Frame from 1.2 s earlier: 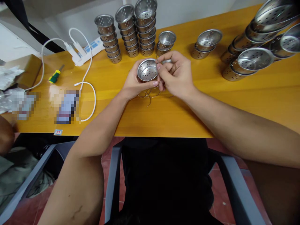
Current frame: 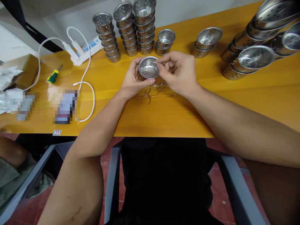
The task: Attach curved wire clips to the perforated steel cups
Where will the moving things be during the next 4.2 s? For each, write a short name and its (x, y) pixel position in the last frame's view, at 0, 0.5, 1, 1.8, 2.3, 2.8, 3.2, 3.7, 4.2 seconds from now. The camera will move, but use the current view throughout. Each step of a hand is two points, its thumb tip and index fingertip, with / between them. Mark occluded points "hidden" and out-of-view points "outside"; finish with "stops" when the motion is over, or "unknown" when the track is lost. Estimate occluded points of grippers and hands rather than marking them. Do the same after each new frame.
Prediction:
perforated steel cup: (149, 69) (149, 68) (146, 70) (149, 72) (151, 73) (153, 74) (152, 75) (149, 74) (149, 74)
curved wire clip: (153, 63) (154, 59) (149, 65) (154, 63) (154, 63) (154, 65) (154, 68) (151, 75) (151, 74)
left hand: (149, 74)/(146, 58) (150, 83)/(147, 59) (154, 84)/(147, 59) (154, 86)/(152, 62) (157, 87)/(152, 63) (158, 89)/(154, 62) (157, 90)/(156, 65) (156, 87)/(154, 67) (156, 86)/(154, 68)
right hand: (147, 67)/(156, 68) (150, 63)/(159, 62) (144, 68)/(155, 68) (148, 69)/(156, 68) (147, 69)/(156, 69) (149, 69)/(158, 66) (150, 68)/(153, 71) (147, 80)/(157, 76) (150, 76)/(158, 74)

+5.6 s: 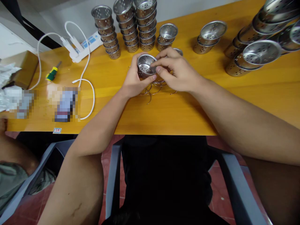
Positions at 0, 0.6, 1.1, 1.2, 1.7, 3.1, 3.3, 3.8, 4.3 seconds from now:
perforated steel cup: (147, 66) (148, 66) (149, 66) (148, 66) (165, 44) (211, 27) (216, 23) stops
perforated steel cup: (178, 52) (178, 52) (178, 52) (178, 52) (178, 52) (178, 52) (178, 52) (159, 56) (146, 64)
left hand: (154, 79)/(147, 53) (157, 80)/(149, 55) (152, 82)/(148, 55) (153, 82)/(148, 55) (156, 77)/(149, 48) (152, 74)/(148, 56) (152, 74)/(148, 56) (152, 72)/(147, 52) (156, 73)/(148, 53)
right hand: (149, 72)/(150, 72) (145, 85)/(144, 76) (144, 85)/(142, 76) (144, 84)/(142, 74) (158, 62)/(160, 60) (200, 44)/(206, 16) (179, 54)/(173, 49) (162, 68)/(159, 68) (152, 75)/(148, 69)

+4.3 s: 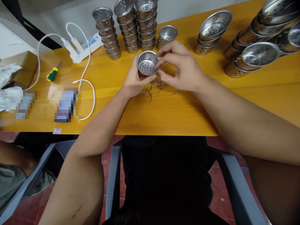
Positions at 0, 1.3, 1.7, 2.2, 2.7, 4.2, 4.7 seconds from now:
perforated steel cup: (148, 65) (141, 63) (142, 61) (144, 62) (146, 63) (155, 71) (156, 70)
curved wire clip: hidden (161, 75) (161, 71) (169, 62) (174, 50) (160, 61) (158, 60)
left hand: (157, 74)/(149, 54) (151, 70)/(143, 53) (151, 71)/(143, 48) (151, 73)/(145, 49) (150, 77)/(144, 50) (158, 85)/(154, 61) (159, 84)/(154, 58)
right hand: (153, 76)/(148, 70) (156, 81)/(161, 78) (157, 78)/(164, 73) (159, 53)/(168, 67) (172, 48)/(168, 48) (151, 65)/(161, 63) (150, 66)/(160, 61)

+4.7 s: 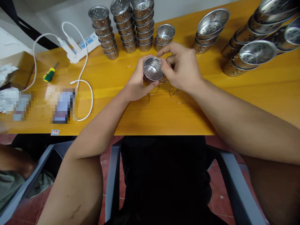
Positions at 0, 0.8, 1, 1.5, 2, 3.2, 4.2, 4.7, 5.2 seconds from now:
perforated steel cup: (153, 70) (148, 70) (149, 71) (150, 70) (148, 68) (212, 12) (225, 10) (222, 13) (219, 16)
curved wire clip: (155, 59) (152, 70) (151, 69) (152, 70) hidden hidden hidden hidden hidden
left hand: (157, 84)/(152, 57) (156, 79)/(154, 63) (157, 85)/(153, 62) (157, 82)/(154, 62) (157, 77)/(154, 57) (154, 75)/(147, 49) (153, 76)/(149, 55) (153, 76)/(150, 57) (153, 76)/(151, 59)
right hand: (148, 66)/(157, 61) (146, 73)/(156, 70) (150, 71)/(157, 69) (145, 73)/(160, 70) (146, 72)/(155, 60) (199, 40)/(210, 9) (206, 46)/(213, 19) (206, 50)/(216, 19) (199, 45)/(210, 13)

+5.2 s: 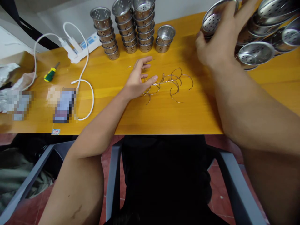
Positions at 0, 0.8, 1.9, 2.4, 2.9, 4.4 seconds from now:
perforated steel cup: (165, 34) (173, 32) (173, 48) (147, 66) (131, 60) (140, 59)
perforated steel cup: (163, 46) (165, 44) (168, 60) (170, 55) stops
curved wire clip: hidden hidden hidden hidden (154, 85) (163, 54)
left hand: (154, 77)/(152, 60) (152, 78)/(152, 60) (152, 75)/(151, 58) (153, 76)/(144, 46) (143, 61)/(129, 39) (146, 70)/(138, 48)
right hand: (199, 46)/(210, 15) (167, 60)/(166, 43) (166, 54)/(169, 52) (148, 74)/(145, 72) (152, 90)/(155, 88) (156, 61)/(165, 60)

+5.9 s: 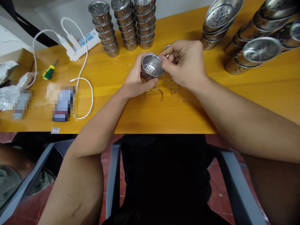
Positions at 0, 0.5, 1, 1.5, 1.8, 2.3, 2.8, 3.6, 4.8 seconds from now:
perforated steel cup: (153, 67) (148, 67) (149, 67) (149, 68) (149, 68) (146, 62) (150, 64) (202, 59) (207, 58)
perforated steel cup: (168, 49) (168, 49) (168, 49) (168, 49) (168, 49) (168, 49) (168, 49) (168, 49) (138, 60)
curved wire clip: (157, 58) (155, 60) (152, 66) (153, 68) (152, 68) hidden hidden hidden hidden
left hand: (157, 81)/(153, 56) (154, 69)/(152, 62) (155, 75)/(154, 61) (158, 80)/(154, 61) (158, 79)/(154, 60) (152, 75)/(146, 51) (154, 76)/(149, 50) (150, 74)/(147, 51) (149, 65)/(139, 46)
right hand: (149, 61)/(159, 63) (150, 56)/(156, 62) (150, 69)/(158, 69) (148, 73)/(158, 70) (148, 74)/(157, 68) (147, 74)/(146, 70) (152, 74)/(146, 73) (190, 62)/(196, 54) (152, 90)/(149, 90)

